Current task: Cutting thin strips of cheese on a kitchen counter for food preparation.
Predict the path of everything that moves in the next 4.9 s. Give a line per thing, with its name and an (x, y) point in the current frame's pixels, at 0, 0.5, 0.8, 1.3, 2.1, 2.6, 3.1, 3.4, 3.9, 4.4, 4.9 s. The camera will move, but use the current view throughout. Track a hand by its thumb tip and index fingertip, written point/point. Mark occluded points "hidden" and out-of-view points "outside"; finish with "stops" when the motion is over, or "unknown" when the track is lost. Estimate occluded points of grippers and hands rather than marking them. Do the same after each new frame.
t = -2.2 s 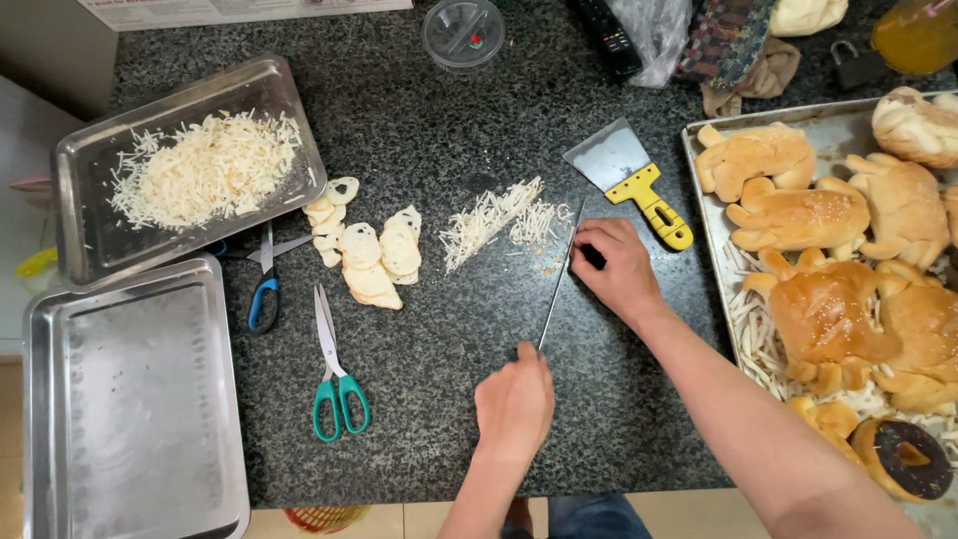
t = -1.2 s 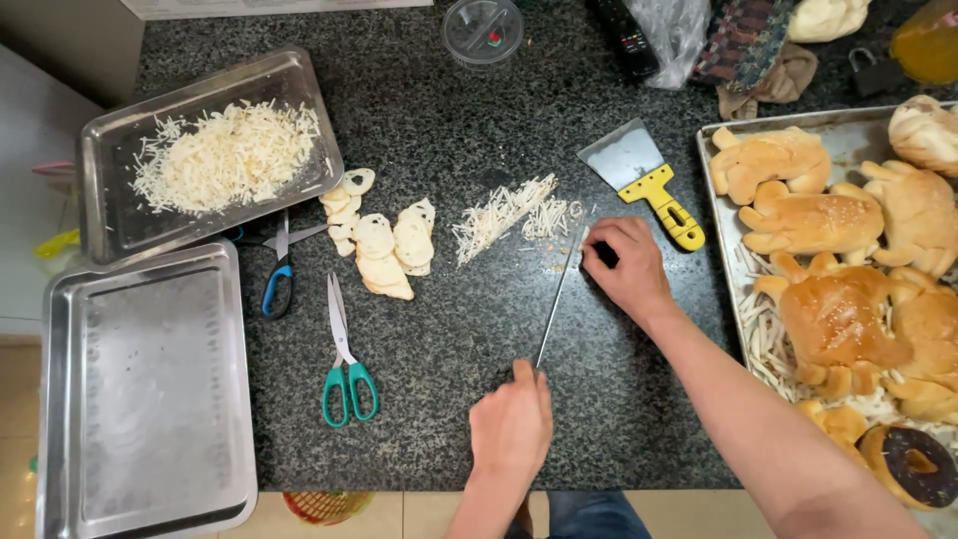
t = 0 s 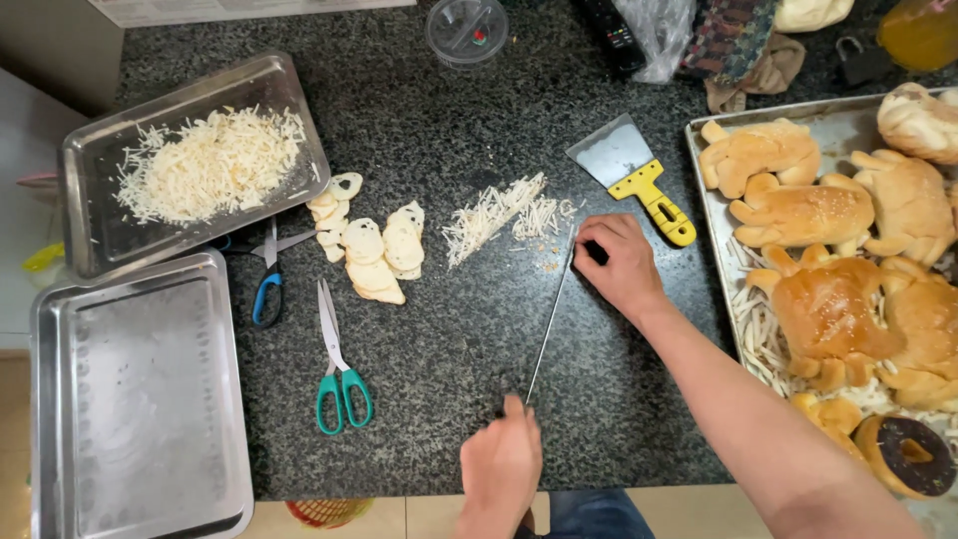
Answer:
long thin kitchen knife: (545, 341) (548, 312) (548, 313) (552, 312) (548, 331) (555, 319) (553, 326) (541, 335) (544, 321) (528, 333) (541, 319)
left hand: (528, 416)/(513, 418) (530, 384)/(517, 390) (532, 384)/(517, 386) (535, 384)/(520, 390) (533, 407)/(519, 408) (539, 388)/(524, 395) (540, 396)/(524, 401) (529, 397)/(514, 397) (529, 389)/(515, 394) (501, 402)/(494, 390) (515, 376)/(512, 366)
right hand: (581, 250)/(583, 243) (583, 249)/(585, 239) (584, 250)/(589, 236) (583, 248)/(585, 238) (581, 247)/(584, 238) (586, 247)/(588, 238) (583, 246)/(586, 239) (584, 247)/(585, 240) (585, 244)/(580, 227) (629, 220)/(625, 211) (627, 221)/(627, 208)

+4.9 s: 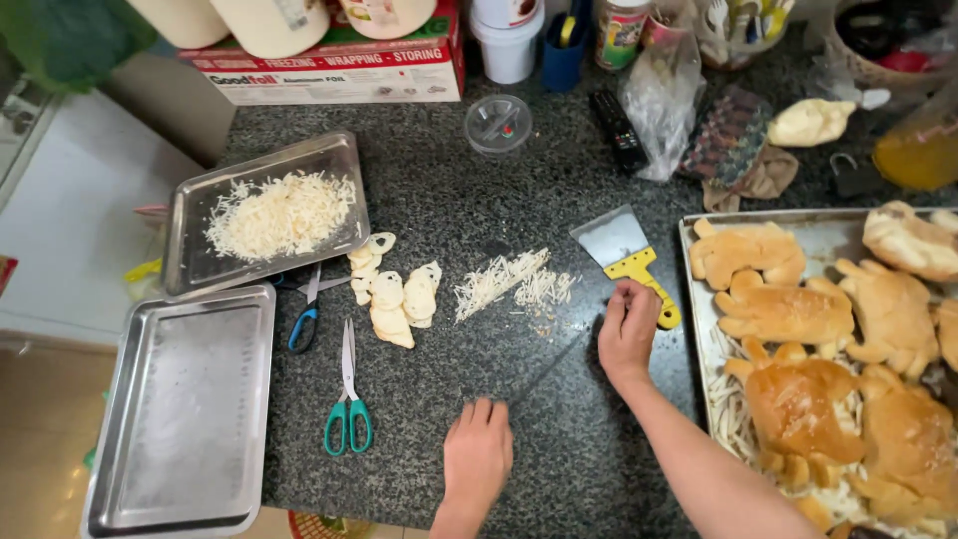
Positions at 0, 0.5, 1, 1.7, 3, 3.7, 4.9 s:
long thin kitchen knife: (533, 379) (493, 356) (483, 313) (464, 332) (503, 360) (516, 357) (520, 372)
oval cheese slice: (425, 279) (425, 279) (425, 279) (422, 271) (573, 327) (561, 311) (552, 308)
left hand: (503, 429)/(501, 418) (473, 398)/(470, 390) (453, 351)/(453, 344) (419, 377)/(411, 365) (464, 405)/(456, 396) (504, 408)/(489, 408) (500, 435)/(487, 436)
right hand: (617, 300)/(619, 288) (614, 302)/(618, 288) (619, 299)/(618, 282) (426, 280)/(438, 270) (585, 326)/(592, 311) (553, 322)/(558, 307) (549, 316)/(552, 303)

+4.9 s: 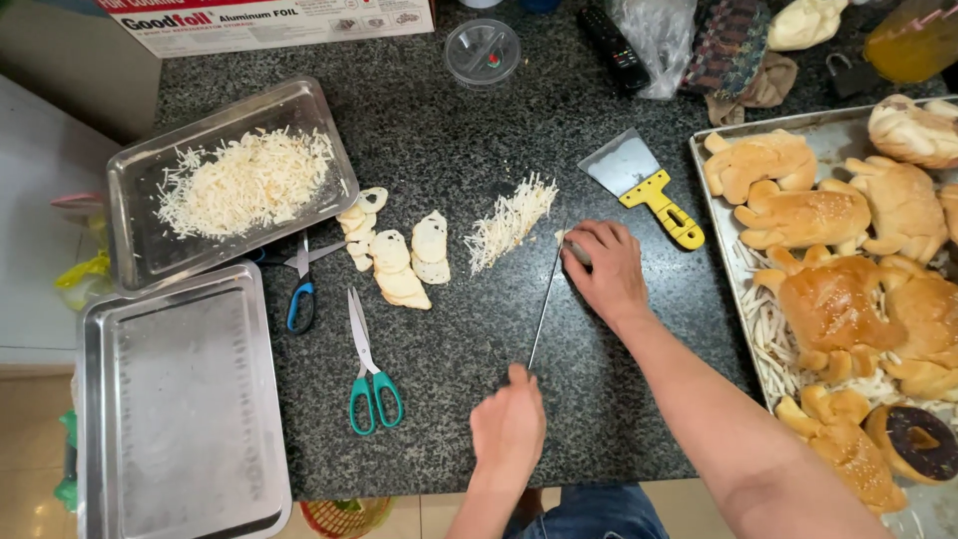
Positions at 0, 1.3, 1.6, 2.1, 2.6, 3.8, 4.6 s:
left hand: (531, 384)/(517, 388) (532, 373)/(518, 376) (539, 370)/(522, 369) (522, 375)/(508, 383) (536, 375)/(521, 380) (531, 369)/(517, 374) (532, 387)/(518, 391)

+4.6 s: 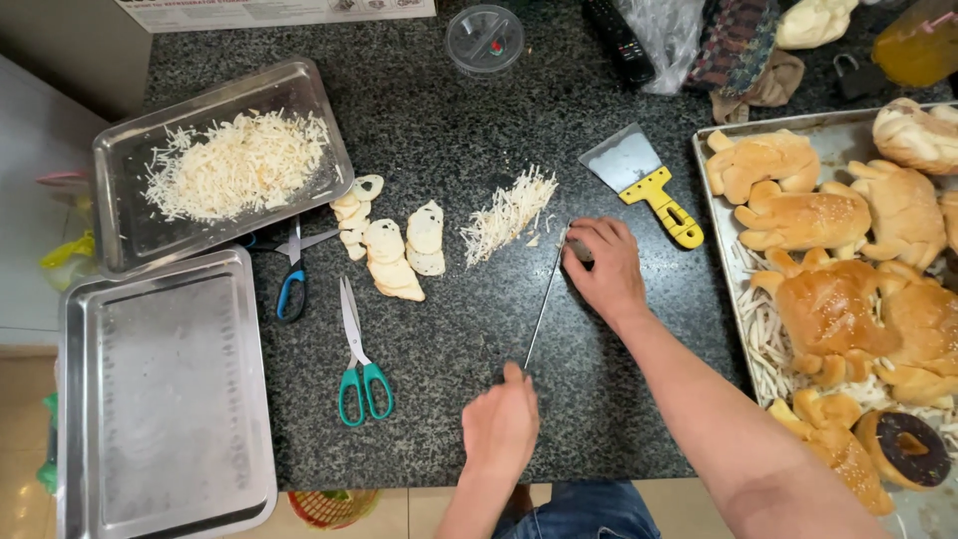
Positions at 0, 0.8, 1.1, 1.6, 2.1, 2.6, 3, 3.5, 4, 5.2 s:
long thin kitchen knife: (540, 316) (543, 305) (550, 307) (544, 319) (546, 303) (555, 297) (547, 320) (533, 314) (553, 307) (549, 311)
left hand: (525, 384)/(510, 386) (531, 370)/(516, 373) (537, 373)/(521, 377) (533, 386)/(516, 386) (534, 369)/(520, 377) (540, 365)/(527, 371) (534, 387)/(518, 390) (523, 377)/(510, 382) (538, 375)/(522, 379) (535, 377)/(520, 382)

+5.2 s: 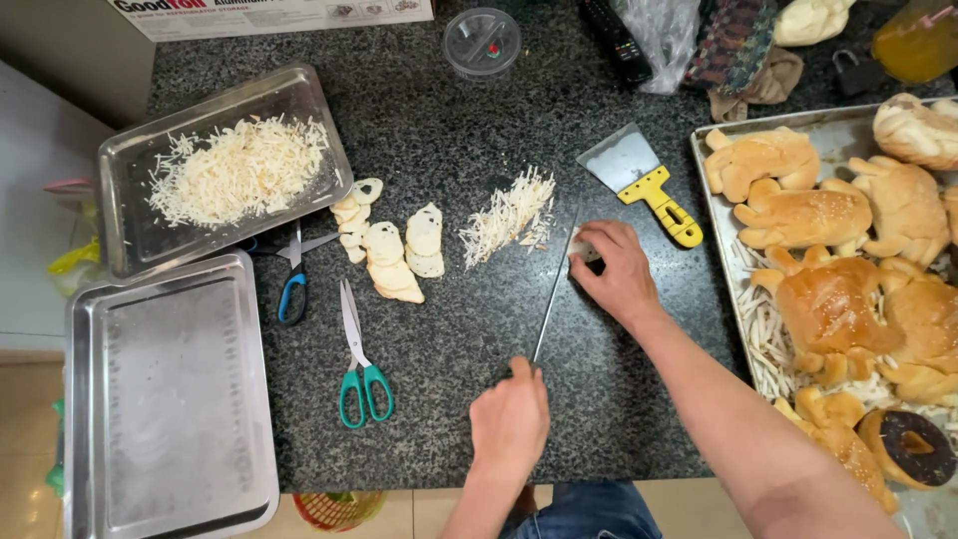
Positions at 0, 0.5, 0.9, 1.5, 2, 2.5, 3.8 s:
long thin kitchen knife: (548, 311) (558, 292) (555, 302) (548, 313) (559, 292) (549, 318) (553, 307)
left hand: (534, 377)/(519, 382) (544, 358)/(531, 363) (539, 375)/(524, 378) (534, 377)/(519, 384) (542, 358)/(531, 365) (535, 387)/(520, 388) (539, 373)/(521, 377)

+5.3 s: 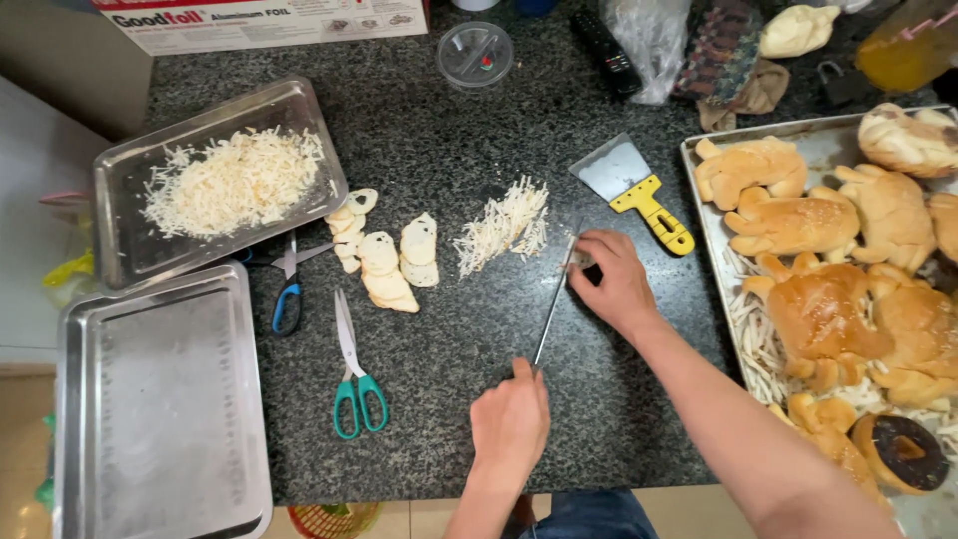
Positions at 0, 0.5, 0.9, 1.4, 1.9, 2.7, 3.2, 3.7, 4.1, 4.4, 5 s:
long thin kitchen knife: (551, 313) (551, 306) (551, 311) (541, 349) (550, 313) (552, 313) (548, 330) (544, 320) (554, 310) (549, 328) (552, 321)
left hand: (537, 379)/(520, 381) (537, 372)/(522, 377) (536, 378)/(522, 380) (525, 421)/(508, 424) (535, 378)/(519, 382) (540, 378)/(526, 384) (531, 397)/(518, 405) (530, 384)/(516, 386) (539, 376)/(525, 379) (534, 395)/(519, 402) (537, 389)/(522, 395)

